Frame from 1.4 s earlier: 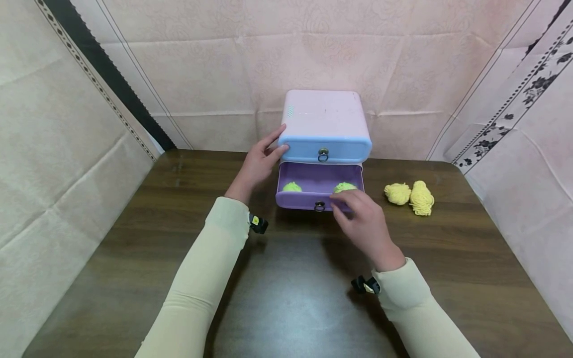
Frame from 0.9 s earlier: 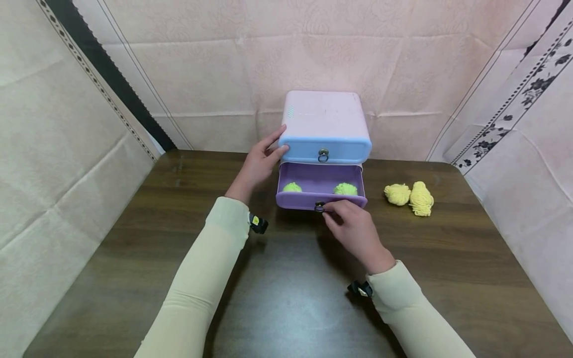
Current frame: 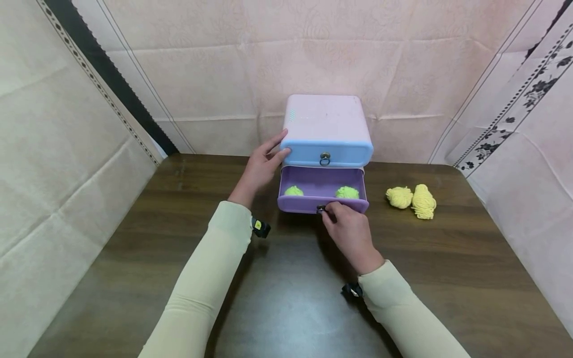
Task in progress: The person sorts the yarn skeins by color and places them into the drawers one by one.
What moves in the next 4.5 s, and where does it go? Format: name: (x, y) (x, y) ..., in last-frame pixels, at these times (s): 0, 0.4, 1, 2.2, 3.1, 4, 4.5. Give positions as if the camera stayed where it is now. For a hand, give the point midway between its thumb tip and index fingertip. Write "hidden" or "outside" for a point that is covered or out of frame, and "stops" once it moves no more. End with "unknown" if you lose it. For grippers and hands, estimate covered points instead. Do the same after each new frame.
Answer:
purple middle drawer with ring pull: (322, 197) (323, 196) (325, 193) (321, 182) (321, 176) stops
right hand: (322, 213) (324, 214) (328, 208) (319, 190) (319, 183) (321, 182) (323, 189)

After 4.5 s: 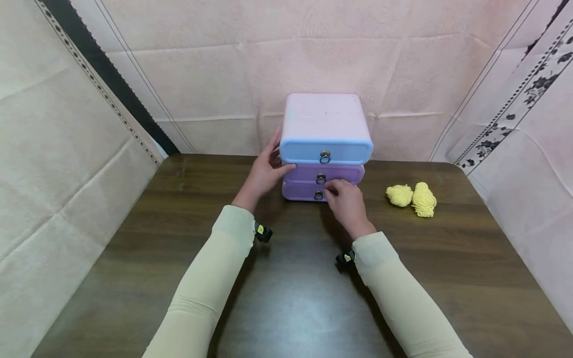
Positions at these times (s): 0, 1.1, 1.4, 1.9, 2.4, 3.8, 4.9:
purple bottom drawer with ring pull: (318, 192) (317, 192) (318, 193) (319, 197) (319, 199) (320, 206) (320, 206)
right hand: (322, 188) (319, 197) (318, 199) (320, 205) (320, 210) (321, 222) (323, 220)

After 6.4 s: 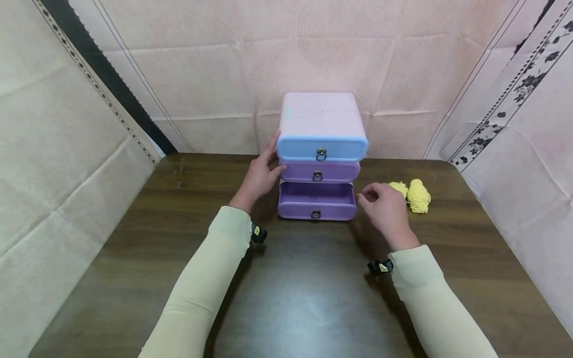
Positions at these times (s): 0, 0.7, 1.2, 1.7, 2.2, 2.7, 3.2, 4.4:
long yellow yarn skein: (418, 196) (418, 196) (418, 196) (415, 189) (415, 191) (419, 183) (410, 178) (386, 185)
right hand: (360, 195) (388, 188) (401, 188) (409, 189) (413, 196) (418, 186) (409, 181) (390, 187)

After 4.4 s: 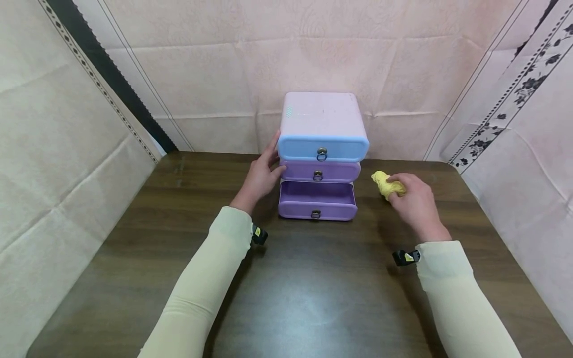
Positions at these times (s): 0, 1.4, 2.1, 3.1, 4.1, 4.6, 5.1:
long yellow yarn skein: (386, 185) (362, 190) (350, 190) (336, 200) stops
right hand: (390, 187) (364, 191) (353, 192) (344, 193) (360, 193) (370, 192) (380, 191)

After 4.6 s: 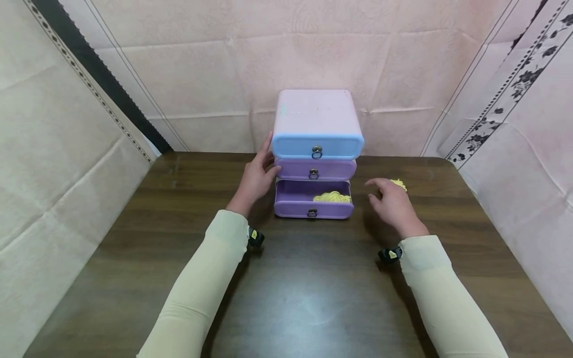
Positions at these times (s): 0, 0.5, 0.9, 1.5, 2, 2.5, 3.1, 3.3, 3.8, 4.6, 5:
round yellow yarn ball: (398, 185) (398, 185) (387, 189) (387, 193) (387, 198) (387, 201) (379, 196) (375, 196) (364, 195) (347, 196) (339, 196)
right hand: (367, 190) (377, 189) (381, 189) (381, 194) (383, 199) (382, 201) (373, 195) (370, 194) (360, 191) (343, 190) (336, 191)

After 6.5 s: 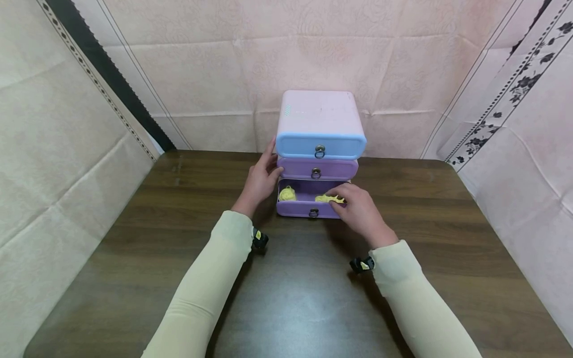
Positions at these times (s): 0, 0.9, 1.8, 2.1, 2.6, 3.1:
purple bottom drawer with ring pull: (315, 201) (315, 200) (314, 194) (314, 193) stops
right hand: (326, 200) (325, 204) (324, 193) (323, 189) (322, 185) (323, 183)

